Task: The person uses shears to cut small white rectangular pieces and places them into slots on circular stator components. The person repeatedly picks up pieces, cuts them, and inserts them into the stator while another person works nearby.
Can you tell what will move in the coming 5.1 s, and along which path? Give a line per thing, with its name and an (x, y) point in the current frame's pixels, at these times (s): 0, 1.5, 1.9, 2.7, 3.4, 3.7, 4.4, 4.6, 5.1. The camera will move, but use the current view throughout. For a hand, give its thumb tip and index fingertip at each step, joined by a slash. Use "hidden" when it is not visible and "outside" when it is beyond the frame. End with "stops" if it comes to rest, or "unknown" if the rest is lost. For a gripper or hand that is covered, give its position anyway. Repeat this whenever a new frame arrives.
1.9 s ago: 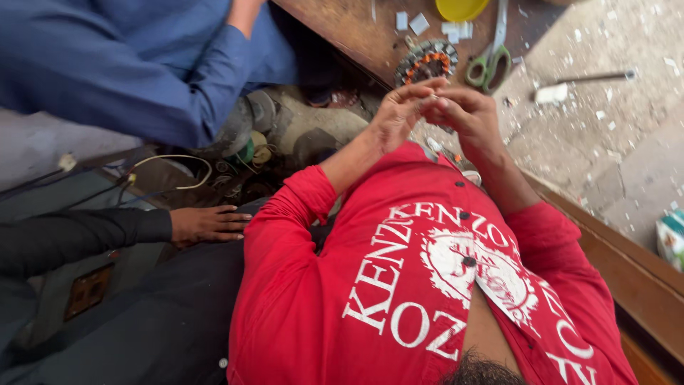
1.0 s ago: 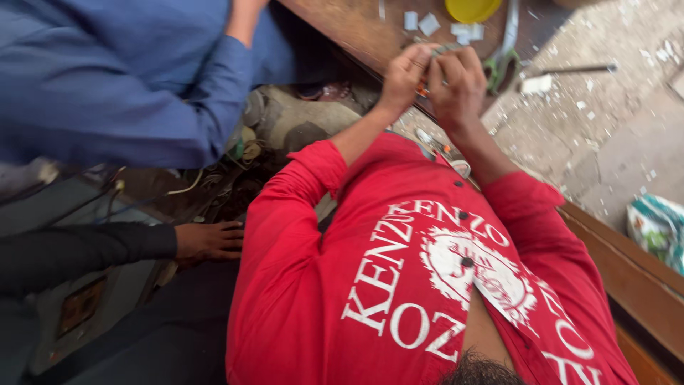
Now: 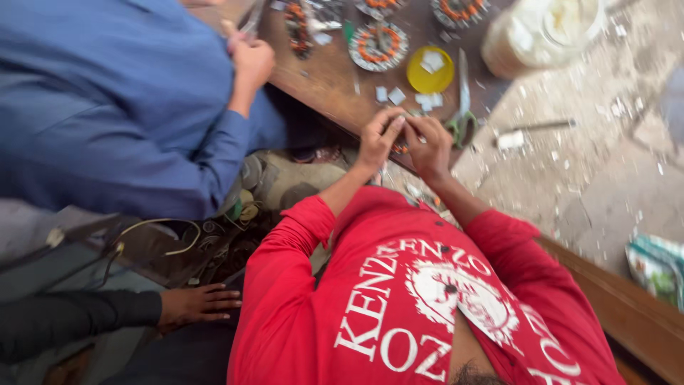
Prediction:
circular stator with orange windings: (402, 134) (409, 135) (411, 132) (407, 130) (408, 133) (417, 131) (408, 136) (406, 136) (403, 139)
small white rectangular piece: hidden (445, 118) (445, 118) (445, 118) (440, 118) (432, 127) (398, 147) hidden hidden
left hand: (400, 120)/(401, 112) (397, 120)/(399, 107) (407, 158)/(406, 151) (396, 123)/(407, 117) (403, 125)/(397, 114) (409, 140)/(406, 121) (384, 145)/(388, 138) (376, 136)/(383, 128) (376, 141)/(382, 135)
right hand: (410, 126)/(411, 119) (457, 104)/(457, 107) (412, 159)/(411, 153) (408, 125)/(411, 124) (444, 122)/(446, 114) (436, 130)/(440, 125) (400, 151)/(403, 149) (389, 149)/(392, 147) (388, 155)/(387, 146)

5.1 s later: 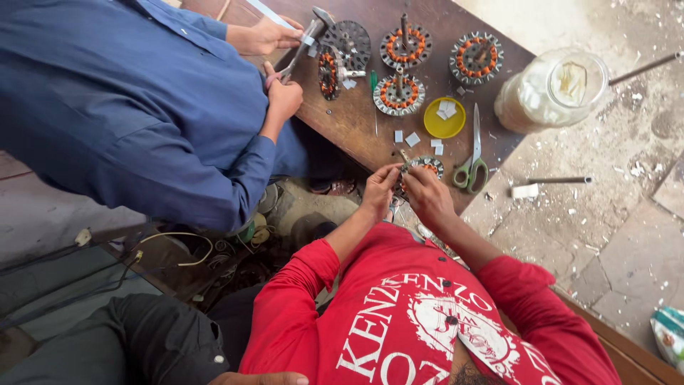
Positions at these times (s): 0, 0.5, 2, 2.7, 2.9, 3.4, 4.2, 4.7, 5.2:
small white rectangular piece: (439, 150) (439, 150) (437, 175) (430, 176) (433, 169) hidden hidden hidden hidden
left hand: (395, 175)/(401, 169) (404, 167)/(403, 159) (432, 168)/(436, 165) (422, 168)/(428, 170) (422, 166)/(428, 166) (406, 157)/(416, 153) (408, 159)/(413, 153) (419, 155)/(416, 150) (399, 162)/(395, 150)
right hand: (405, 188)/(405, 180) (460, 152)/(468, 148) (435, 185)/(439, 173) (433, 182)/(434, 176) (439, 171)/(442, 167) (416, 168)/(420, 167) (424, 163)/(427, 158) (464, 150)/(466, 146) (439, 150)/(440, 142)

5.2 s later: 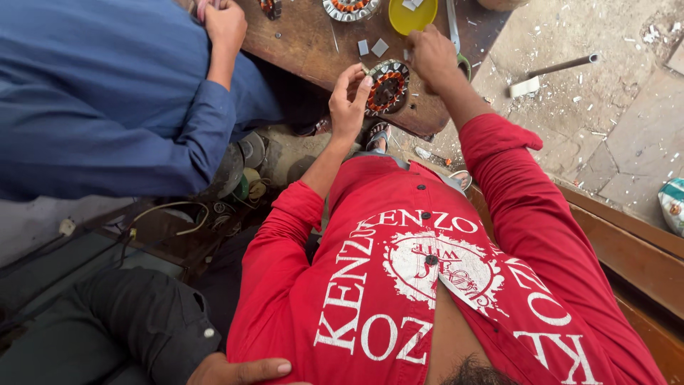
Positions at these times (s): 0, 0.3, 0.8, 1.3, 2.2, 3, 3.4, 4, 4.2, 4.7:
circular stator with orange windings: (385, 88) (385, 85) (385, 85) (384, 90) (392, 84) (388, 91) (385, 90) (381, 86) (382, 85) (432, 69)
small white rectangular piece: (407, 53) (416, 50) (383, 105) hidden hidden hidden hidden hidden hidden hidden
left hand: (366, 81)/(360, 68) (351, 87)/(350, 76) (384, 105)/(380, 99) (365, 81)/(373, 70) (383, 76)/(377, 68) (381, 81)/(382, 76) (370, 85)/(378, 74) (368, 85)/(375, 75) (370, 85)/(373, 74) (413, 68)/(416, 53)
right hand: (412, 58)/(412, 49) (422, 52)/(423, 48) (393, 106)/(388, 100) (380, 89)/(381, 86) (431, 3)/outside (429, 52)/(428, 49) (390, 94)/(392, 91) (422, 7)/outside (419, 11)/(430, 3) (448, 65)/(448, 55)

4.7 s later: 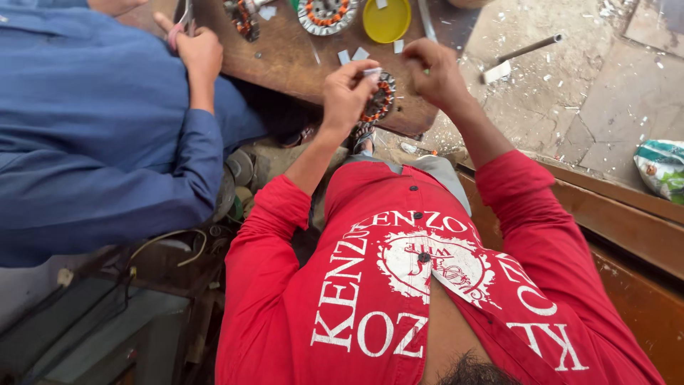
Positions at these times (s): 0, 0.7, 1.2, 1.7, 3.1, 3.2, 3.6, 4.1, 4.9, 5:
circular stator with orange windings: (376, 97) (376, 97) (376, 97) (376, 97) (376, 97) (376, 97) (359, 95) (356, 86) stops
green-handled scissors: (430, 34) (392, 103) (382, 94) (394, 49) (424, 67) stops
small white rectangular piece: (372, 74) (377, 76) (370, 85) (367, 91) (373, 85) (374, 85) hidden hidden hidden hidden
left hand: (375, 74)/(377, 59) (373, 81)/(374, 70) (365, 87)/(365, 80) (363, 101)/(362, 91) (376, 101)/(377, 96) (369, 97)/(370, 88) (349, 78)/(355, 66) (355, 79)/(361, 68) (349, 74)/(354, 66) (353, 75)/(360, 66)
right hand: (410, 66)/(408, 57) (389, 150)/(396, 94) (380, 129)/(386, 82) (391, 76)/(392, 60) (386, 94)/(382, 93) (380, 88)/(381, 87) (361, 82)/(364, 80) (369, 83)/(368, 78) stops

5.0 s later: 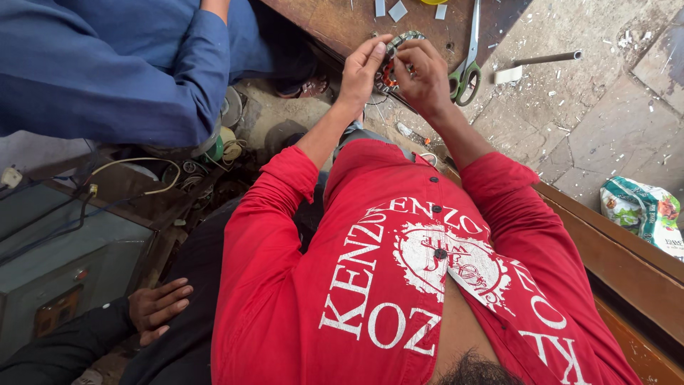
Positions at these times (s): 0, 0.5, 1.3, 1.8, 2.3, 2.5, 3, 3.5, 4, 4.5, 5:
circular stator with orange windings: (395, 62) (398, 57) (397, 55) (392, 57) (392, 57) (392, 57) (392, 57) (383, 64) (381, 67) (413, 71) (400, 89)
small white rectangular piece: hidden hidden outside (393, 72) (392, 84) (393, 73) (380, 59) hidden hidden hidden hidden
left hand: (380, 46)/(389, 38) (386, 49)/(392, 41) (394, 44)/(389, 34) (386, 70)/(390, 60) (388, 80)/(391, 73) (384, 74)/(391, 69) (370, 70)/(377, 58) (365, 67)/(372, 53) (371, 66)/(371, 50) (400, 70)/(403, 50) (387, 94)/(388, 77)
right hand: (398, 57)/(401, 57) (399, 58)/(400, 49) outside (397, 78)/(397, 71) (394, 101)/(397, 90) (395, 81)/(397, 76) (388, 62)/(388, 62) (373, 72)/(376, 70) (379, 63)/(380, 55) (445, 42)/(441, 42) (432, 14)/(442, 9)

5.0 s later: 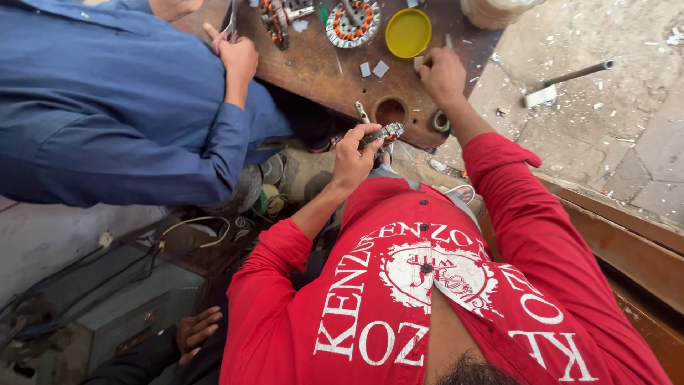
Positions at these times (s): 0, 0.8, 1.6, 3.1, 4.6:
circular stator with orange windings: (382, 135) (350, 73) (331, 79) (339, 68) (339, 68)
yellow plastic lid: (408, 33) (408, 33) (408, 33) (408, 33) outside
clear plastic jar with white contents: (500, 10) (500, 10) (500, 10) (500, 10) outside
small white rectangular piece: (381, 68) (381, 68) (393, 78) hidden hidden
small white rectangular piece: (418, 63) hidden (424, 44) hidden hidden
left hand: (379, 140)/(376, 126) (349, 93)/(344, 80) (358, 103)/(361, 90) (375, 94)/(330, 64) (408, 81)/(406, 65)
right hand: (417, 67)/(426, 61) (408, 68)/(411, 64) (402, 77)/(398, 72) (444, 52)/(451, 51) outside

